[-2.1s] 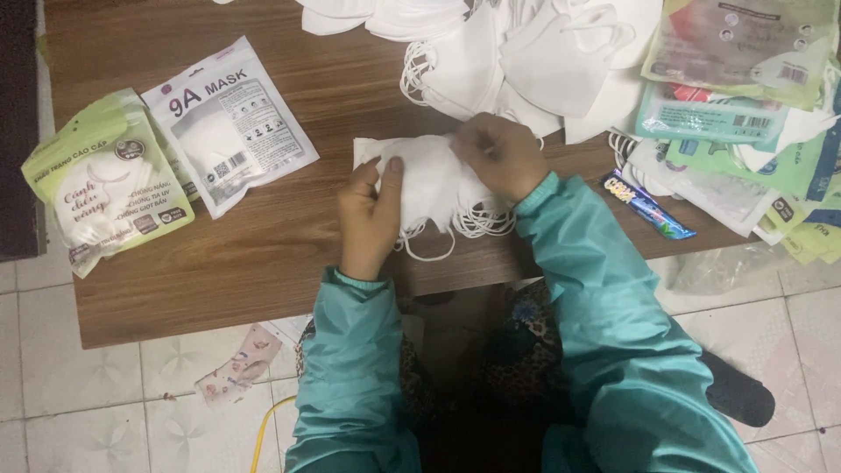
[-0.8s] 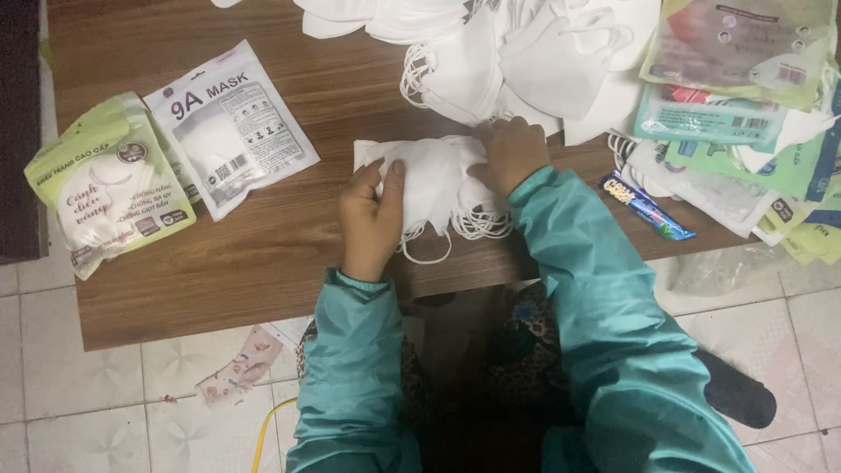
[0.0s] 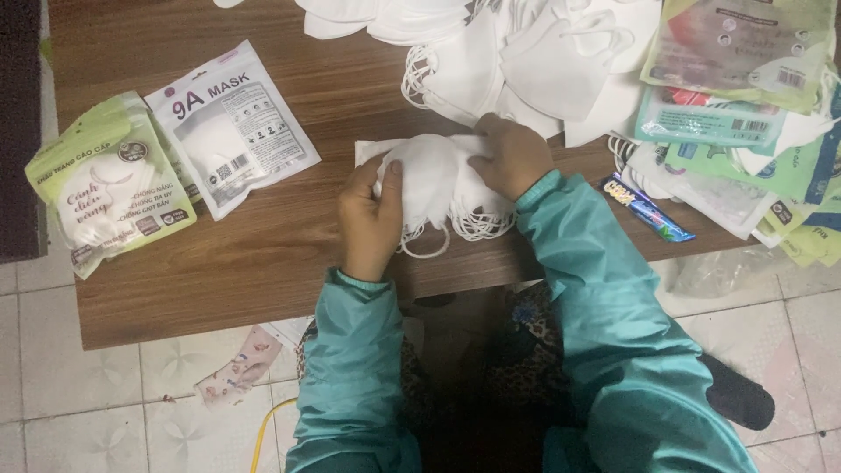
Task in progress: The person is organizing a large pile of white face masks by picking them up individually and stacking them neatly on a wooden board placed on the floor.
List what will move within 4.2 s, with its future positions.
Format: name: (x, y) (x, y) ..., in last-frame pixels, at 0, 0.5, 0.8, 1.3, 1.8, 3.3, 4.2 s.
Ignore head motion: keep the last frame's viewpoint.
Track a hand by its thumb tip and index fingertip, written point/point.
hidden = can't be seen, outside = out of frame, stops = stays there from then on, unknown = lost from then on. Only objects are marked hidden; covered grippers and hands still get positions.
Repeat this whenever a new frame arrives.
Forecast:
white face mask: (478, 173) (483, 128) (472, 172) (450, 206) (433, 194) (423, 189) hidden
white face mask: hidden (481, 185) (481, 185) (481, 185) (481, 185) (481, 185) (454, 199)
left hand: (394, 162)/(395, 154) (378, 171)/(385, 145) (380, 170)/(395, 150) (392, 162)/(405, 153) (396, 164)/(407, 167) (398, 166)/(405, 169) (391, 165)/(397, 163)
right hand: (479, 158)/(479, 133) (495, 114)/(499, 98) (469, 157)/(460, 140) (451, 186)/(442, 170) (444, 160)/(444, 149) (475, 173)/(475, 142) (459, 170)/(459, 156)

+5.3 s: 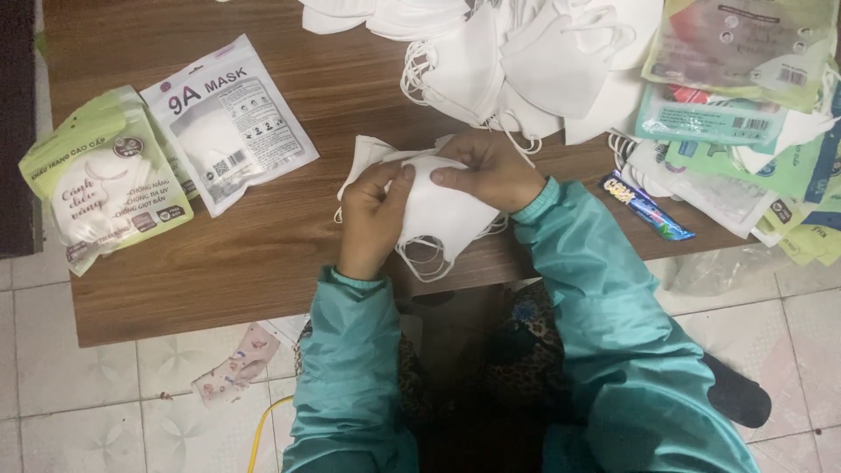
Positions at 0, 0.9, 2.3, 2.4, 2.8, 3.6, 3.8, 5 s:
stack of white face masks: (426, 205) (422, 191) (413, 186) (412, 187) (410, 188) (423, 204) (425, 196) (412, 187)
white face mask: (442, 208) (426, 189) (416, 184) (415, 184) hidden hidden hidden hidden
white face mask: hidden (478, 181) (474, 155) (476, 142) (470, 193) (442, 207) (431, 194) hidden
left hand: (407, 169)/(417, 170) (393, 161)/(404, 163) (389, 160)/(399, 160) (393, 167)/(393, 157) (391, 161)/(391, 159) (405, 170)/(409, 170) (400, 165)/(405, 165) (387, 161)/(382, 156)
right hand: (435, 177)/(438, 167) (474, 165)/(471, 131) (493, 114)/(492, 105) (503, 107)/(504, 96) (467, 152)/(464, 135) (439, 166)/(437, 157) (452, 147)/(452, 143) (488, 124)/(491, 105)

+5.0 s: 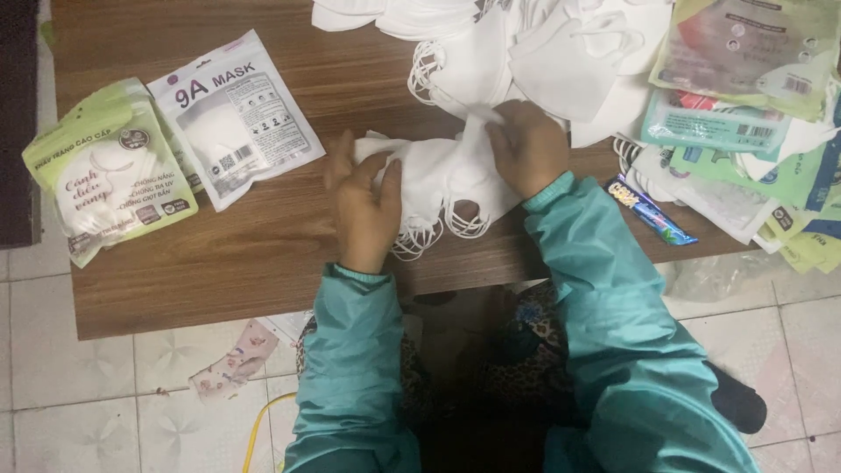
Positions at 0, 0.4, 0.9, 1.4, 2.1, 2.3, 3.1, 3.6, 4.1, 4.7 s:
stack of white face masks: (418, 188) (418, 184) (402, 160) (426, 197) (425, 186) (425, 179) (422, 180) stops
white face mask: (478, 158) (487, 125) (511, 109) (447, 195) (430, 184) (429, 175) (426, 176) (427, 177) hidden hidden
white face mask: hidden (488, 188) (488, 188) (488, 188) (488, 188) (488, 188) (488, 188) (488, 188) (484, 162) (484, 200)
left hand: (394, 162)/(388, 156) (392, 166)/(387, 150) (360, 155)/(363, 147) (411, 169)/(413, 160) (406, 164)/(406, 151) (396, 160)/(396, 147) (398, 161)/(397, 149) (398, 163)/(397, 151) (387, 158)/(377, 134) (401, 159)/(404, 148)
right hand: (494, 127)/(496, 109) (518, 102)/(525, 88) (545, 88)/(547, 77) (447, 173)/(456, 161) (458, 146)/(460, 145) (471, 156)/(477, 129) (481, 174)/(485, 134) (483, 175)/(487, 145) (495, 138)/(497, 117) (473, 180)/(470, 168)

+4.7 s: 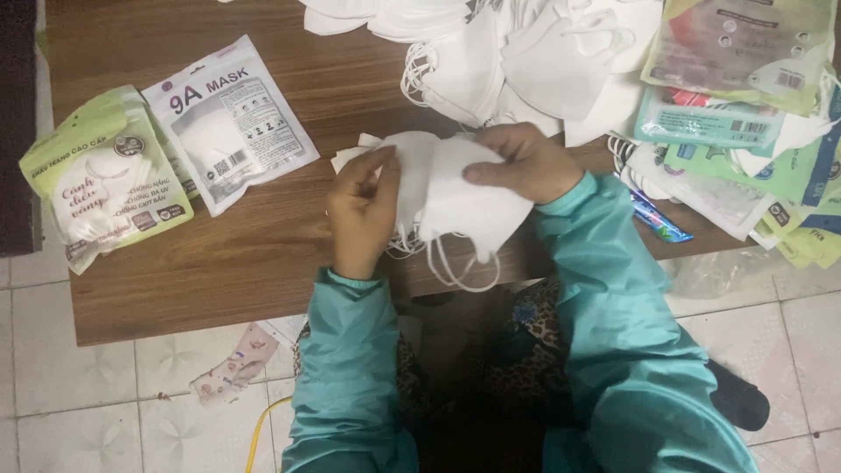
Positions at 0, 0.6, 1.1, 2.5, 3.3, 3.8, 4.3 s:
stack of white face masks: (410, 179) (423, 186) (422, 186) (415, 184) (417, 194) (426, 201) (425, 190)
white face mask: (470, 200) (429, 183) (428, 182) hidden hidden hidden hidden
white face mask: hidden (486, 184) (486, 184) (482, 154) (449, 191) (439, 203) (429, 186)
white face mask: hidden hidden hidden hidden hidden (495, 131) (487, 150)
left hand: (393, 160)/(396, 148) (394, 167)/(396, 165) (393, 164)/(392, 163) (385, 162)/(389, 159) (397, 166)/(404, 165) (403, 166)/(409, 167) (390, 162)/(398, 166)
right hand: (466, 179)/(463, 168) (469, 139)/(475, 134) (482, 171)/(488, 139) (504, 128)/(498, 121) (457, 145)/(451, 137) (441, 161)/(436, 155) (491, 160)/(501, 119)

